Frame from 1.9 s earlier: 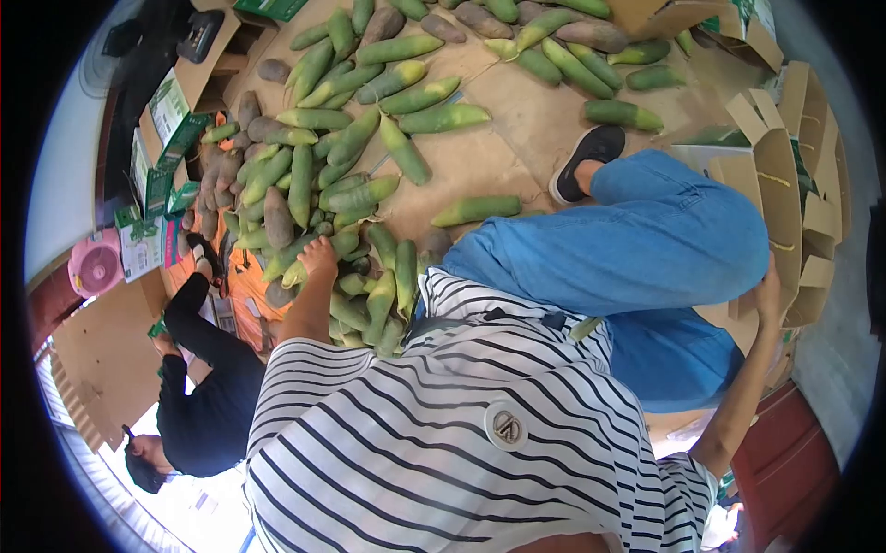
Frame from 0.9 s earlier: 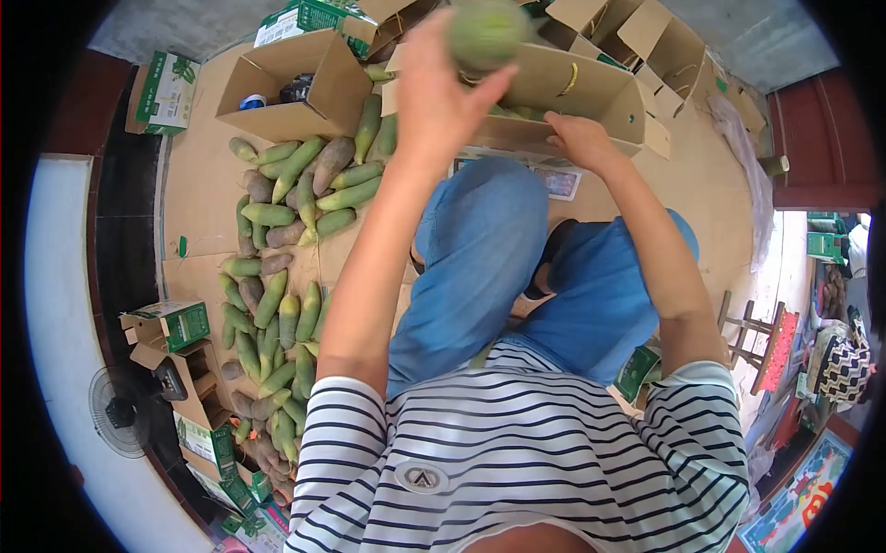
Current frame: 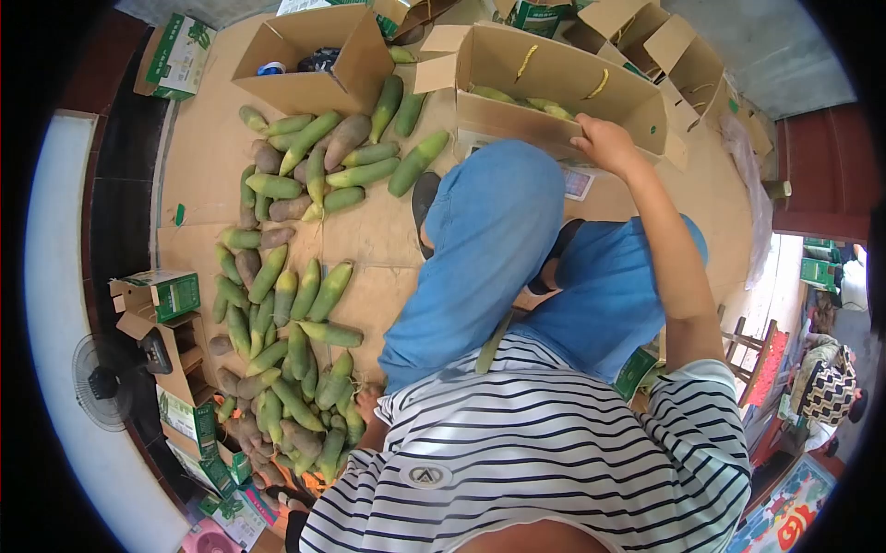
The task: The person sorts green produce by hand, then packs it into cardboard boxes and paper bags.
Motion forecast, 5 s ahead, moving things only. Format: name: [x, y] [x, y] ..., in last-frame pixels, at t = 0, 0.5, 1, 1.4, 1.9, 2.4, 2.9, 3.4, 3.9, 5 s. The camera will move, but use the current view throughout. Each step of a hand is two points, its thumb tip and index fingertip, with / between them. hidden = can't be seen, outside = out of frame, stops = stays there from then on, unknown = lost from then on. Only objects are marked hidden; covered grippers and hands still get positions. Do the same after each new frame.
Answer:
green radish: hidden [371, 390] [345, 159] [557, 99] hidden hidden hidden hidden hidden hidden
green radish: [333, 380] [333, 380] [333, 380] [333, 380] [333, 380] [338, 376] [367, 360] [360, 334] [516, 76] [570, 97]
left hand: [387, 402]/[375, 400] [385, 400]/[373, 399] [388, 173]/[350, 148] [507, 104]/[498, 77] [382, 398]/[374, 391] [340, 398]/[315, 393] [383, 363]/[384, 375] [348, 328]/[363, 332] [426, 93]/[436, 89] [342, 322]/[347, 330]
right hand: [577, 142]/[583, 130] [576, 139]/[584, 128] [576, 136]/[583, 126] [574, 136]/[575, 115] [584, 133]/[582, 113] [589, 123]/[586, 114] [589, 126]/[586, 113] [573, 135]/[578, 120] [572, 137]/[579, 124] [564, 136]/[572, 123]

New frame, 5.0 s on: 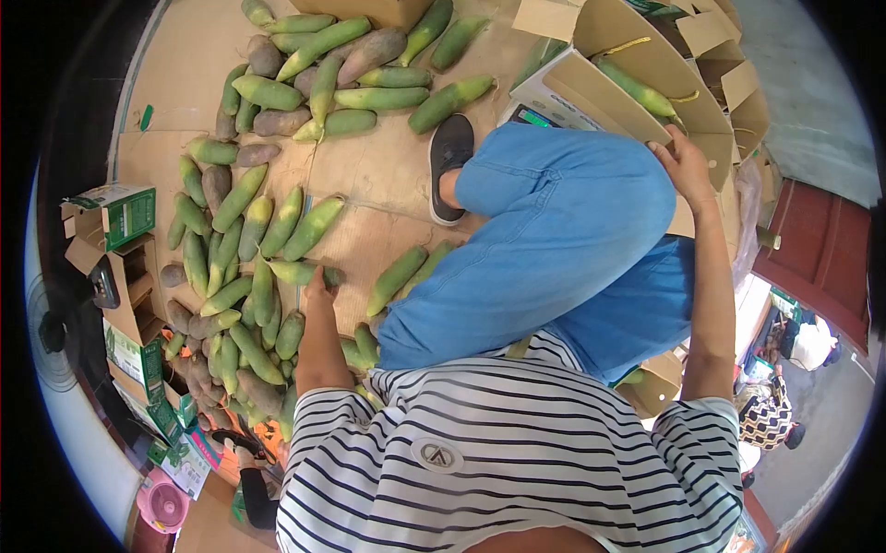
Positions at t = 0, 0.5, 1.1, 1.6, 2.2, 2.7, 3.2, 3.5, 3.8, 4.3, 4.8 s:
green radish: [303, 274] [371, 189] [616, 78] stops
green radish: [396, 279] [396, 279] [396, 279] [403, 268] [363, 208] [742, 93] hidden hidden hidden [593, 65] [669, 64]
left hand: [318, 265]/[321, 273] [383, 203]/[390, 201] [529, 96]/[521, 60] [400, 287]/[383, 274] [378, 220]/[362, 207] [728, 119]/[734, 71] [760, 135]/[757, 106] [662, 117]/[661, 86] [639, 129]/[643, 102] [635, 122]/[635, 98] [632, 128]/[635, 97]
right hand: [650, 144]/[659, 133] [656, 146]/[664, 136] [661, 148]/[669, 135] [658, 146]/[665, 135] [659, 147]/[670, 138] [660, 149]/[669, 143] [671, 148]/[679, 140] [692, 150]/[696, 141] [694, 147]/[695, 142] [620, 96]/[624, 68] [696, 83]/[682, 72]

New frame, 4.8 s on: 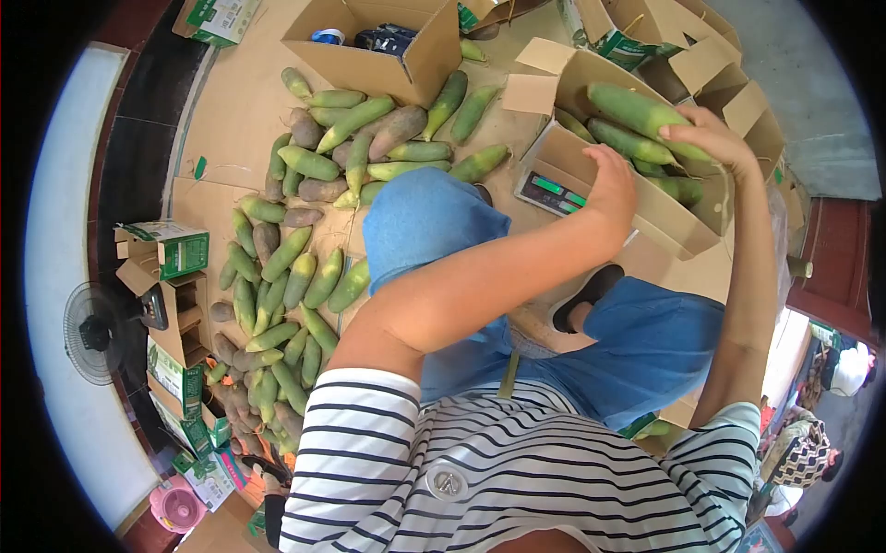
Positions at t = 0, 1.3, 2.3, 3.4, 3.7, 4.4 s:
cardboard box with yellow handles: [630, 152] [630, 152] [638, 155] [731, 376] [708, 391] [737, 417]
left hand: [611, 191]/[612, 159] [640, 167]/[633, 136] [562, 84]/[531, 82] [708, 326]/[699, 327] [717, 382]/[710, 372] [724, 321]/[716, 316]
right hand: [666, 133]/[659, 121] [717, 265]/[719, 250] [733, 220]/[733, 219] [752, 398]/[747, 405] [718, 413]/[718, 411] [649, 460]/[640, 464]

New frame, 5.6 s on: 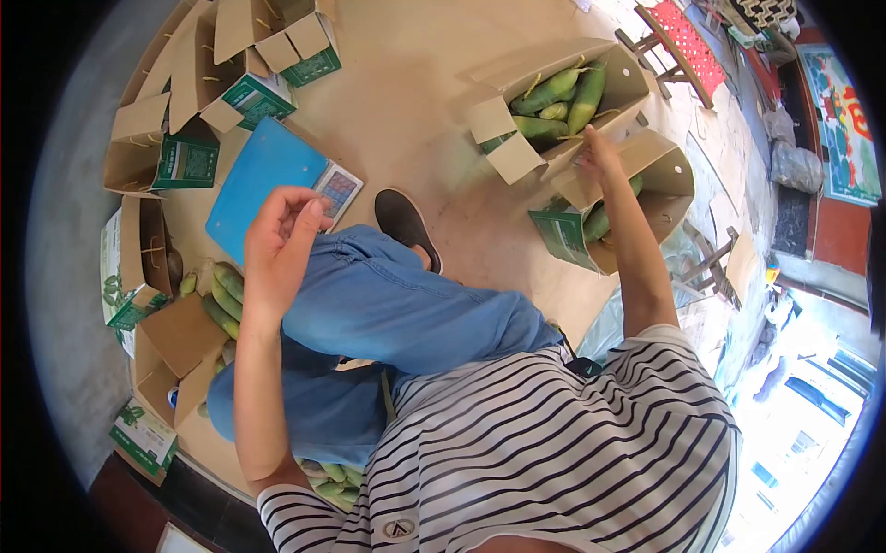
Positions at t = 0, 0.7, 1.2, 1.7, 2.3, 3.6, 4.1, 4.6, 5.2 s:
cardboard box with yellow handles: [561, 111] [533, 103] [533, 103] [533, 103] [533, 103] hidden hidden hidden hidden
cardboard box with yellow handles: [293, 39] [293, 39] [286, 18] [365, 57] [391, 68] [227, 206] [235, 182] stops
left hand: [317, 203]/[320, 201] [317, 223]/[310, 206] [277, 258]/[261, 237] [278, 273]/[259, 256] [282, 288]/[269, 271] [208, 359]/[197, 358] [184, 419]/[163, 414] [337, 433]/[329, 434] [447, 427]/[442, 433]
right hand: [585, 125]/[583, 133] [437, 85]/[424, 70] [291, 46]/[283, 22] [433, 104]/[440, 95] [360, 107]/[369, 94] [205, 276]/[186, 258] [230, 253]/[200, 238] [230, 250]/[211, 236] [228, 254]/[214, 234]

